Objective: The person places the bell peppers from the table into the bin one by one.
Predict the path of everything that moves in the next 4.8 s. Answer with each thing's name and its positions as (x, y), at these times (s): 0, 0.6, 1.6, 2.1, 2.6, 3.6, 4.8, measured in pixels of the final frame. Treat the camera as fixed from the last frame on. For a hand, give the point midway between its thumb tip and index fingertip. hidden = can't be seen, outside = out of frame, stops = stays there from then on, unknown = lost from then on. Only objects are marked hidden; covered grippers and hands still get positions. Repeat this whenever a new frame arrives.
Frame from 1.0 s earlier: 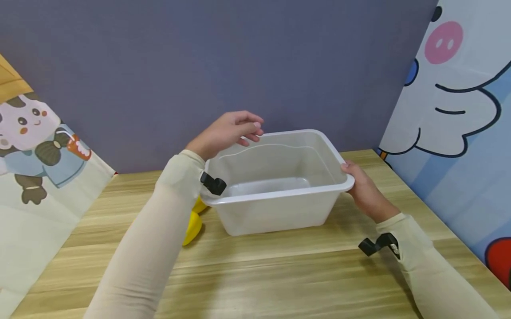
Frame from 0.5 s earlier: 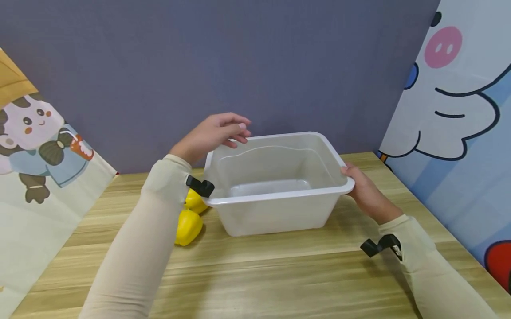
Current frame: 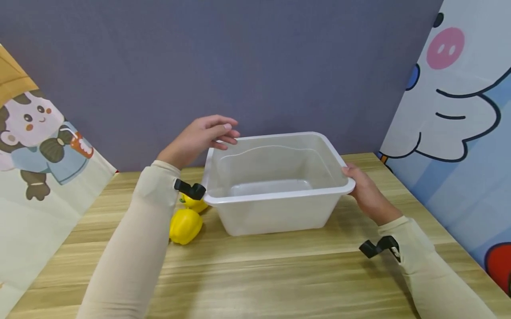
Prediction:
left hand: (235, 124) (219, 126) (204, 137) (202, 147) (199, 154) (190, 176) (181, 184)

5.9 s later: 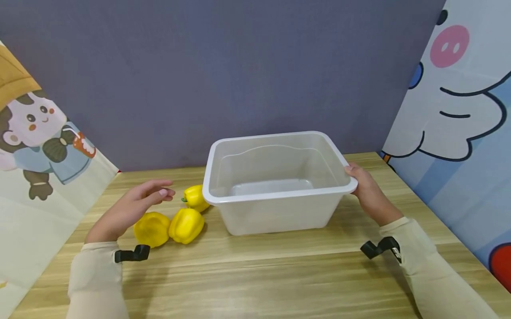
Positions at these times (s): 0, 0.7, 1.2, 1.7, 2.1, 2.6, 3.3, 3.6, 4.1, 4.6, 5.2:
yellow bell pepper: (152, 229) (152, 229) (152, 229) (151, 232) (151, 232) (151, 230) (152, 221) (154, 215) (154, 210) (158, 208) (159, 205)
left hand: (169, 188) (157, 195) (156, 207) (156, 216) (154, 221) (155, 220) (152, 209) (150, 205) (150, 201) (153, 199) (148, 195)

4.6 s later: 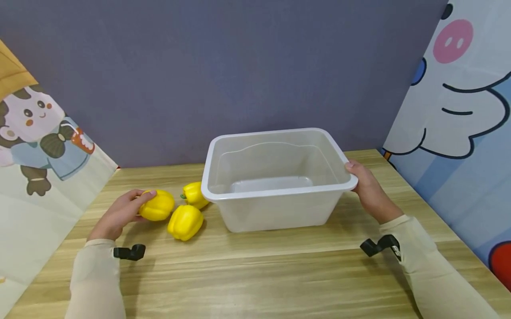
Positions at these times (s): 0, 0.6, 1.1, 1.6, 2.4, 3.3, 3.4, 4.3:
yellow bell pepper: (157, 206) (158, 202) (155, 192) (158, 191) (161, 188) (165, 185) stops
left hand: (152, 195) (148, 192) (145, 187) (149, 186) (152, 184) (157, 180) stops

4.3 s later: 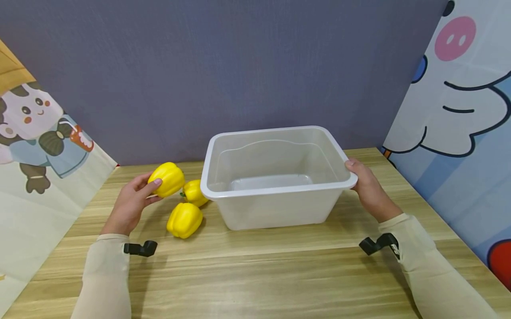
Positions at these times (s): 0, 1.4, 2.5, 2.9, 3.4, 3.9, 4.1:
yellow bell pepper: (167, 180) (168, 178) (165, 175) (167, 171) (170, 167) (173, 166) (173, 165)
left hand: (158, 177) (160, 175) (158, 172) (159, 168) (162, 166) stops

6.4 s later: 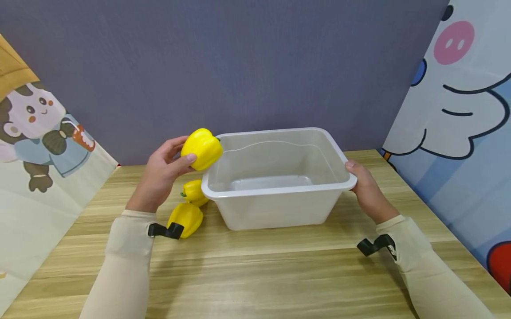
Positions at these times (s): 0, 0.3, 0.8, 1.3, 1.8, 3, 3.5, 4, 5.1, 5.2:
yellow bell pepper: (202, 150) (204, 148) (212, 147) (221, 149) (228, 147) (249, 145) (257, 143) (264, 142) (270, 138) (272, 138)
left hand: (193, 146) (197, 144) (206, 143) (215, 145) (223, 142) (247, 139) (255, 137) (263, 135) (269, 133) (271, 133)

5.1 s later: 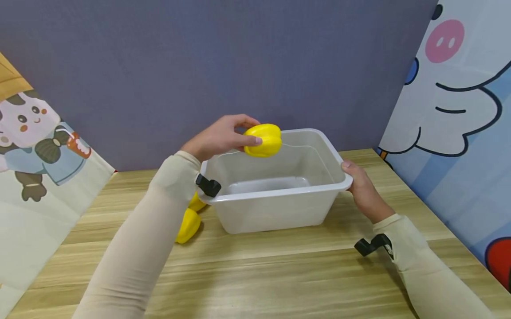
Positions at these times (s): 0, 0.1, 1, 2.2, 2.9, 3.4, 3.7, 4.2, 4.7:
yellow bell pepper: (263, 141) (265, 141) (272, 144) (293, 181) stops
left hand: (263, 135) (265, 135) (273, 139) (275, 135) (266, 134) (251, 130) (240, 129) (228, 124) (218, 133)

